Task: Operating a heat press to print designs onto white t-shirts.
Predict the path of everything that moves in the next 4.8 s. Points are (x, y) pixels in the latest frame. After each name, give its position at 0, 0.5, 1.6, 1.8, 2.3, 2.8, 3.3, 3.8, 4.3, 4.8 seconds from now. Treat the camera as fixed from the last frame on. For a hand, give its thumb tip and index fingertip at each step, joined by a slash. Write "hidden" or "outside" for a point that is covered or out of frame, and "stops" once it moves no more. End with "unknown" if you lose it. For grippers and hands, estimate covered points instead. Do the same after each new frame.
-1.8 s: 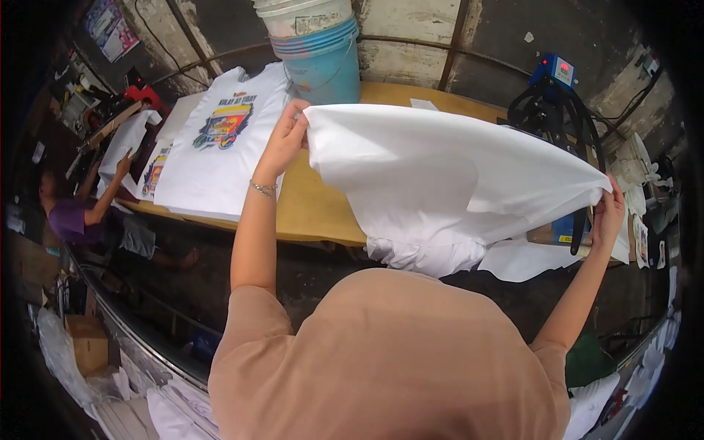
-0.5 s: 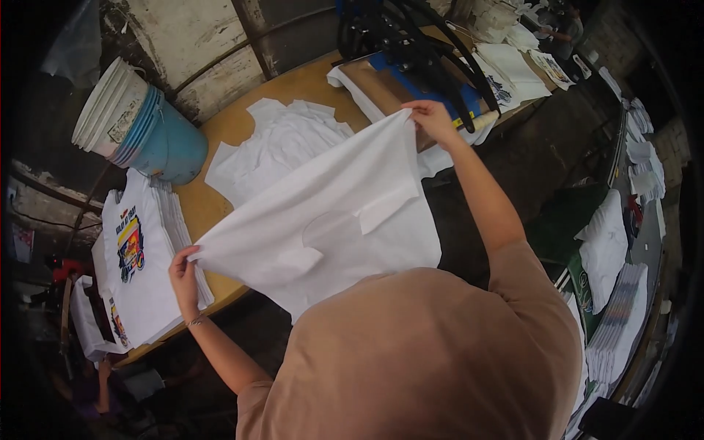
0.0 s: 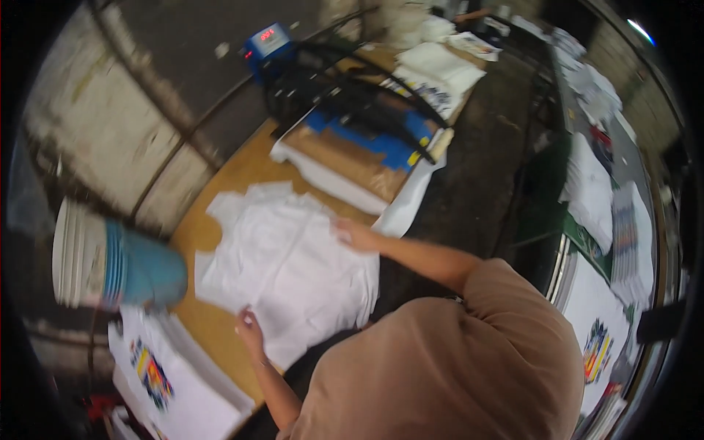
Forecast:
plain white t-shirt: (313, 286) (325, 259) hidden hidden hidden hidden hidden hidden hidden hidden
yellow-handled scissors: hidden (571, 114) (571, 114) (571, 114) (569, 117) (569, 130) (554, 76) (519, 44) (524, 36) (513, 33)
left hand: (253, 313)/(249, 308) (437, 267)/(435, 264) (511, 102)/(521, 117) (527, 100)/(530, 110) (519, 86)/(520, 92) (522, 79)/(523, 83) (530, 59)/(530, 64) (521, 47)/(522, 50) (524, 34)/(523, 34) (510, 28)/(512, 30)
right hand: (343, 239)/(335, 230) (453, 268)/(449, 266) (556, 142)/(564, 140) (548, 128)/(553, 127) (572, 118)/(573, 119) (568, 121)/(570, 123) (554, 72)/(555, 72) (520, 41)/(518, 41) (528, 39)/(527, 38) (519, 36)/(516, 37)

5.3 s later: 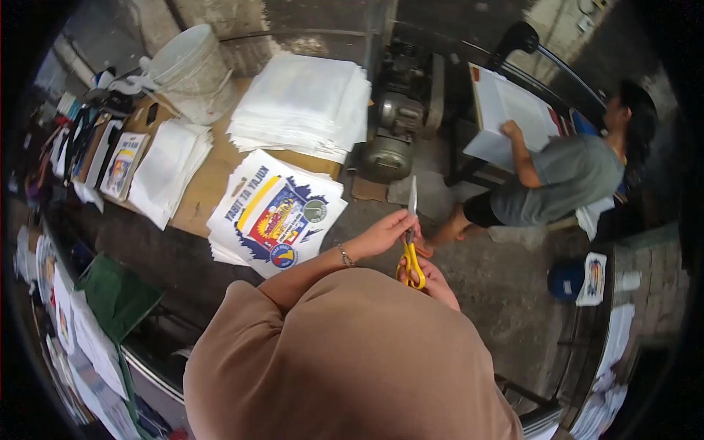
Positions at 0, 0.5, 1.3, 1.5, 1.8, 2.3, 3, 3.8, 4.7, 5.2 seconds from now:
yellow-handled scissors: (410, 244) (321, 254) (413, 218) (426, 217) (439, 217) (461, 211) (490, 172) (487, 182) (484, 172) (483, 174)
left hand: (410, 219)/(415, 232) (278, 237)/(284, 230) (361, 170)/(367, 167) (377, 167)/(379, 163) (396, 164)/(398, 163) (446, 171)/(444, 173) (477, 111)/(481, 139) unknown
right hand: (414, 274)/(404, 265) (343, 267)/(337, 257) (415, 244)/(408, 233) (426, 244)/(421, 234) (430, 246)/(427, 234) (437, 244)/(433, 232) (469, 205)/(465, 191) (478, 204)/(478, 192) (467, 203)/(466, 191) (466, 205)/(464, 194)

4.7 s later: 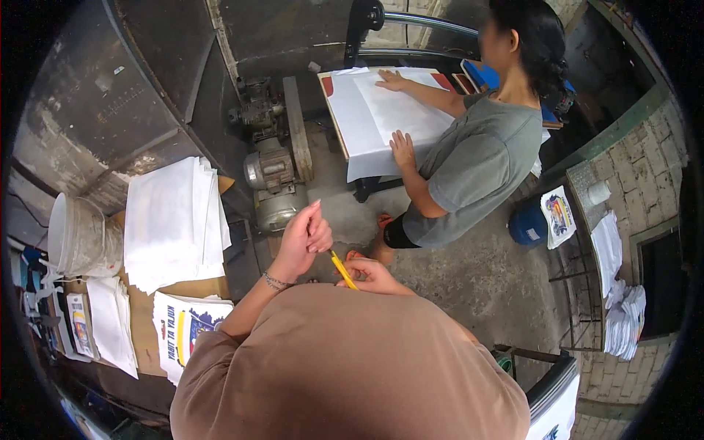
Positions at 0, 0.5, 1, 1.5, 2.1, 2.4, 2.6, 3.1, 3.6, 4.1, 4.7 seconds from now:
yellow-handled scissors: (336, 260) (335, 264) (344, 261) (348, 256) (350, 257) (350, 260) (347, 256) (361, 274) (337, 262) (349, 266) (340, 266)
left hand: (313, 204)/(310, 232) (312, 208)/(308, 234) (329, 207)/(319, 233) (326, 211)/(314, 238) (340, 220)/(323, 245) (346, 229)/(330, 250) (320, 215)/(337, 225) (238, 193)/(292, 155) unknown
right hand: (340, 288)/(336, 271) (339, 293)/(336, 276) (343, 289)/(346, 272) (356, 276)/(357, 259) (359, 276)/(361, 262) (359, 278)/(358, 265) (358, 280)/(356, 265) (355, 285)/(361, 270) stops

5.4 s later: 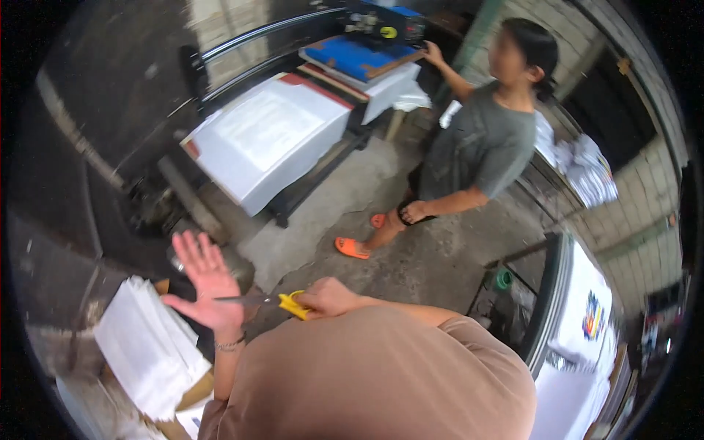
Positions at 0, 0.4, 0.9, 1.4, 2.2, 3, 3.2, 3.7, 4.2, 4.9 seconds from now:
yellow-handled scissors: (277, 300) (291, 291) (292, 294) (287, 299) (286, 307) (310, 326) (313, 339) (306, 365) (326, 389) (344, 436)
left hand: (160, 298)/(178, 237) (167, 277)/(191, 222) unknown
right hand: (308, 313)/(303, 298) (308, 308)/(306, 296) (314, 311)/(308, 297) (311, 316)/(305, 302) (319, 318)/(311, 305) (343, 322)/(332, 316) (345, 331)/(334, 326) (341, 358)/(328, 353) (341, 398)/(332, 387) (366, 438)/(365, 422)

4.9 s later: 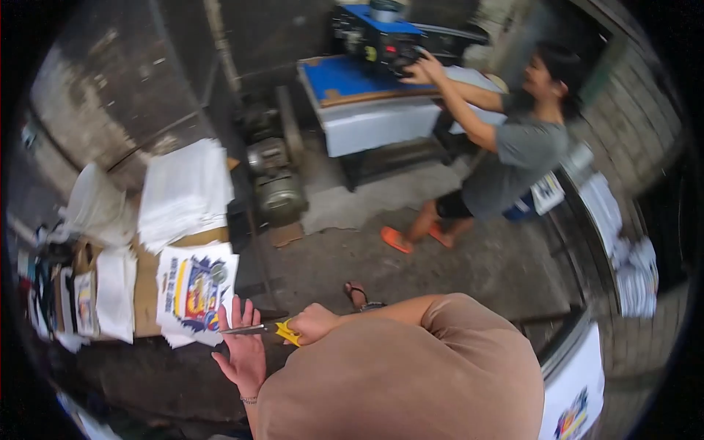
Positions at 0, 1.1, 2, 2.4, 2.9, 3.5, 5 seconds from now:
yellow-handled scissors: (274, 328) (555, 246) (636, 297) (627, 273) (632, 247) (588, 251) (525, 144)
left hand: (209, 353)/(220, 303) (297, 243)/(317, 213) (446, 212)/(455, 211) (418, 191)/(424, 195) (476, 133)/(484, 140) (501, 179)/(503, 192) (467, 125)/(482, 139)
right hand: (289, 345)/(301, 332) (529, 248)/(518, 225) (626, 323)/(651, 294) (618, 282)/(637, 254) (632, 244)/(649, 241) (598, 256)/(595, 245) (510, 142)/(508, 146)

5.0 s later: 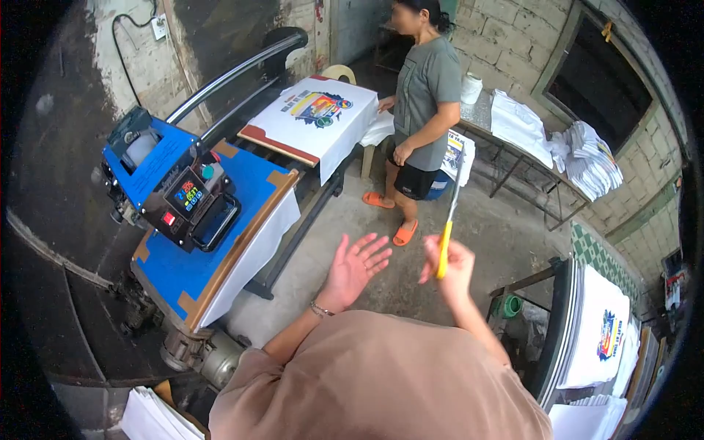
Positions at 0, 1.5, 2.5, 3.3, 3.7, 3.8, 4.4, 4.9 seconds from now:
yellow-handled scissors: (448, 229) hidden hidden outside outside outside hidden hidden
left hand: (344, 238)/(374, 238) (338, 310)/(335, 306) (406, 411)/(406, 407) outside outside outside unknown
right hand: (425, 247)/(422, 246) (452, 413)/(451, 415) outside outside outside outside unknown

